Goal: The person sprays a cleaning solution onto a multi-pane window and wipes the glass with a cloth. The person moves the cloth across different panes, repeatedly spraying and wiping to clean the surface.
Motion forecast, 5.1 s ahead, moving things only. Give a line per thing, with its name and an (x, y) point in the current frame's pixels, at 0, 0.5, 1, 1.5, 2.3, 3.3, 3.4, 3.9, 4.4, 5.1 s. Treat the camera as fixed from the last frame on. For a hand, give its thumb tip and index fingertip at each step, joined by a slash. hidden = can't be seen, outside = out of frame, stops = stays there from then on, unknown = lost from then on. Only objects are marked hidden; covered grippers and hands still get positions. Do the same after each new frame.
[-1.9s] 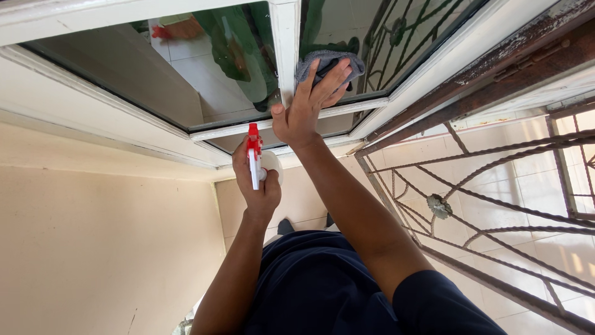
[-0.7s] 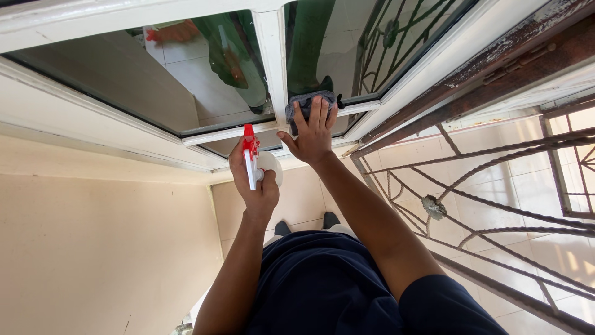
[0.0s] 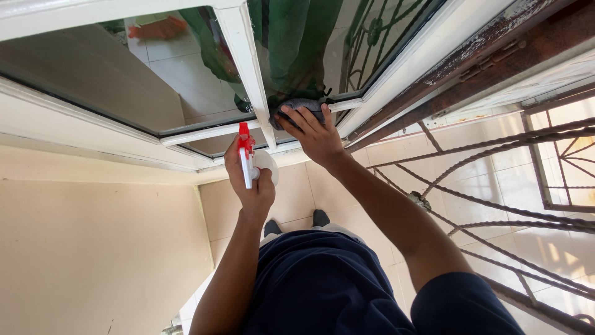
white spray bottle with red nozzle: (252, 157) (266, 162) (274, 165) (283, 165) (293, 160) (287, 149) (283, 150) (259, 153) (240, 155) (260, 155)
gray cleaning cloth: (302, 114) (312, 108) (331, 102) (343, 91) (361, 70) outside outside (381, 1) (314, 11) (332, 14)
left hand: (261, 171)/(239, 138) (274, 174)/(255, 140) (281, 178)/(264, 145) (291, 178)/(272, 145) (299, 175)/(285, 140) (293, 166)/(277, 124) (290, 169)/(274, 125) (268, 170)/(248, 128) (252, 173)/(228, 131) (269, 174)/(250, 130)
right hand: (299, 127)/(279, 118) (317, 120)/(293, 111) (326, 120)/(311, 106) (332, 108)/(328, 89) (334, 89)/(349, 65) (359, 29)/outside (359, 26)/outside (330, 33)/outside (267, 55)/outside (294, 57)/outside

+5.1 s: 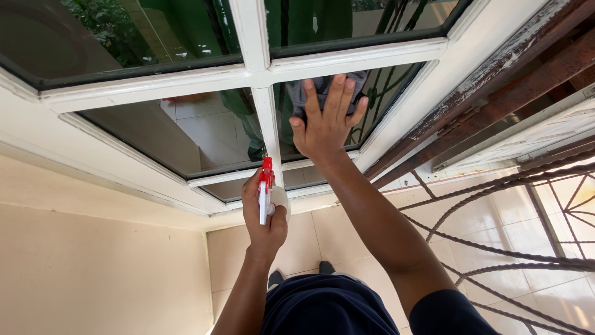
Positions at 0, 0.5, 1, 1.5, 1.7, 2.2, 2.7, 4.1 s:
white spray bottle with red nozzle: (268, 192) (283, 187) (290, 183) (289, 184) (288, 183) (285, 187) (281, 188) (255, 190)
gray cleaning cloth: (324, 91) (373, 85) (383, 83) (383, 86) (380, 92) (369, 112) (357, 132) (307, 139)
left hand: (275, 208)/(261, 172) (289, 203)/(276, 166) (295, 200)/(283, 163) (294, 200)/(284, 163) (293, 201)/(281, 163) (291, 203)/(279, 167) (286, 202)/(274, 169) (263, 206)/(246, 171)
right hand: (296, 119)/(311, 78) (341, 110)/(361, 70) (353, 104)/(375, 67) (352, 107)/(376, 76) (349, 112)/(373, 83) (344, 129)/(360, 105) (334, 144)/(351, 128) (282, 155)/(296, 133)

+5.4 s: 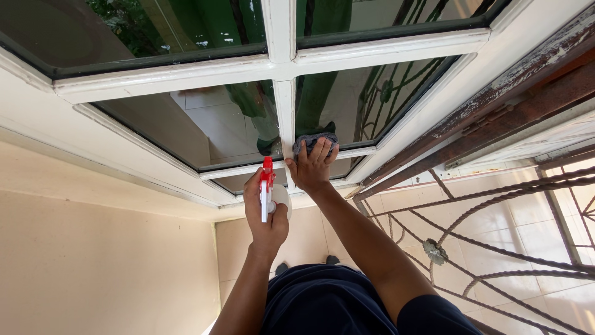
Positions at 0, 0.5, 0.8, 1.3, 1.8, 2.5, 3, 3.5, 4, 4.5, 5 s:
white spray bottle with red nozzle: (270, 191) (271, 192) (268, 194) (275, 197) (289, 195) (305, 189) (309, 186) (302, 187) (310, 182) (320, 180) (323, 181)
gray cleaning cloth: (315, 145) (315, 145) (313, 144) (319, 145) (331, 141) (355, 139) (363, 139) (369, 136) (379, 124) (393, 107) (409, 88)
left hand: (277, 205)/(261, 171) (277, 207)/(263, 174) (276, 209)/(259, 174) (284, 211)/(266, 178) (295, 211)/(281, 176) (310, 205)/(299, 171) (314, 201)/(303, 167) (308, 201)/(296, 167) (314, 198)/(306, 163) (323, 195)/(317, 159) (327, 197)/(318, 159)
right hand: (289, 161)/(305, 139) (286, 163)/(302, 142) (281, 162)/(303, 139) (290, 162)/(306, 144) (302, 160)/(318, 141) (325, 156)/(343, 139) (334, 155)/(352, 137) (340, 153)/(362, 133) (345, 141)/(372, 119) (351, 128)/(384, 100) (360, 115)/(401, 78)

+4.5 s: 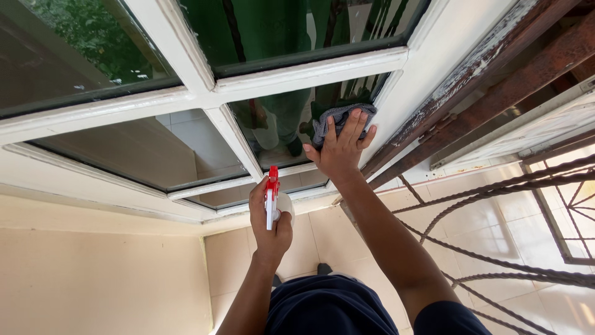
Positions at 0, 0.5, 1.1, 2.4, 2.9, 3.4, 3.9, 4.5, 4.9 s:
white spray bottle with red nozzle: (274, 199) (274, 202) (271, 202) (227, 213) (225, 212) (226, 208) (225, 209) (235, 203) (246, 198)
gray cleaning cloth: (343, 123) (349, 106) (348, 104) (270, 122) (274, 132) (282, 146) (283, 156) (285, 158) (299, 155)
left hand: (281, 213)/(268, 180) (281, 216)/(266, 180) (276, 219)/(263, 182) (237, 226)/(216, 192) (234, 225)/(214, 191) (235, 221)/(215, 187) (233, 222)/(215, 188) (244, 217)/(226, 183) (255, 210)/(237, 178)
right hand: (307, 144)/(333, 116) (306, 134)/(338, 97) (302, 126)/(337, 87) (224, 154)/(250, 113) (229, 158)/(258, 127) (242, 164)/(268, 143) (249, 174)/(272, 156) (254, 174)/(274, 156) (271, 175)/(285, 156)

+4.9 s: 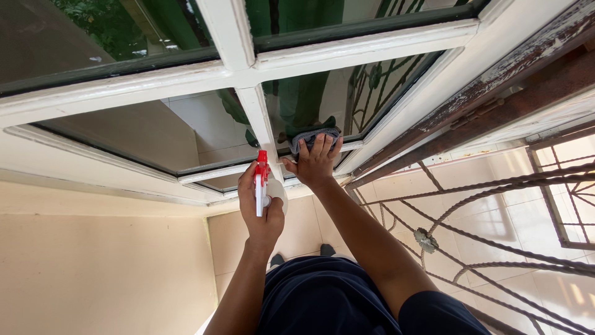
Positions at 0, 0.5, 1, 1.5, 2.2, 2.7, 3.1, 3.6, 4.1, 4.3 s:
white spray bottle with red nozzle: (264, 185) (276, 183) (289, 183) (291, 184) (294, 181) (290, 186) (288, 189) (286, 189) (280, 189) (278, 190)
gray cleaning cloth: (315, 140) (335, 138) (348, 135) (350, 133) (363, 115) (356, 126) (352, 132) (356, 117) (346, 115) (335, 125)
left hand: (273, 198)/(255, 164) (283, 198)/(267, 162) (296, 198)/(282, 163) (297, 200)/(284, 164) (299, 197)/(289, 160) (296, 201)/(283, 165) (293, 204)/(281, 168) (292, 205)/(279, 169) (286, 204)/(271, 169) (285, 204)/(271, 168)
right hand: (283, 160)/(301, 141) (303, 157)/(323, 138) (319, 153)/(338, 134) (320, 152)/(339, 133) (326, 135)/(353, 112) (324, 141)/(345, 124) (321, 148)/(342, 131) (318, 133)/(348, 111) (313, 128)/(337, 110) (309, 139)/(324, 123)

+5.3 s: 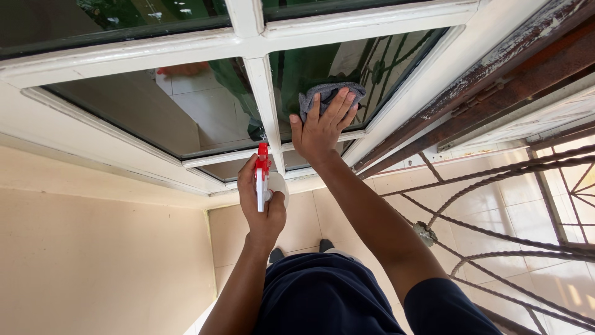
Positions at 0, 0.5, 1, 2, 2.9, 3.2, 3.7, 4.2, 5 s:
white spray bottle with red nozzle: (266, 178) (255, 180) (253, 182) (295, 170) (329, 156) (328, 153) (307, 157) (277, 165) (262, 163)
gray cleaning cloth: (331, 100) (304, 116) (303, 129) (343, 122) (376, 92) (385, 77) (393, 55) (353, 60) (317, 67)
left hand: (273, 193)/(257, 156) (264, 196)/(245, 160) (263, 197)/(243, 162) (302, 185)/(286, 149) (335, 173)/(323, 135) (333, 171)/(322, 131) (315, 176)/(299, 132) (286, 182)/(264, 140) (272, 180)/(248, 136)
right hand: (296, 115)/(320, 93) (273, 139)/(289, 113) (277, 147)/(290, 128) (315, 138)/(332, 121) (341, 110)/(367, 85) (345, 97)/(376, 68) (344, 73)/(386, 39) (299, 84)/(342, 44) (266, 97)/(301, 48)

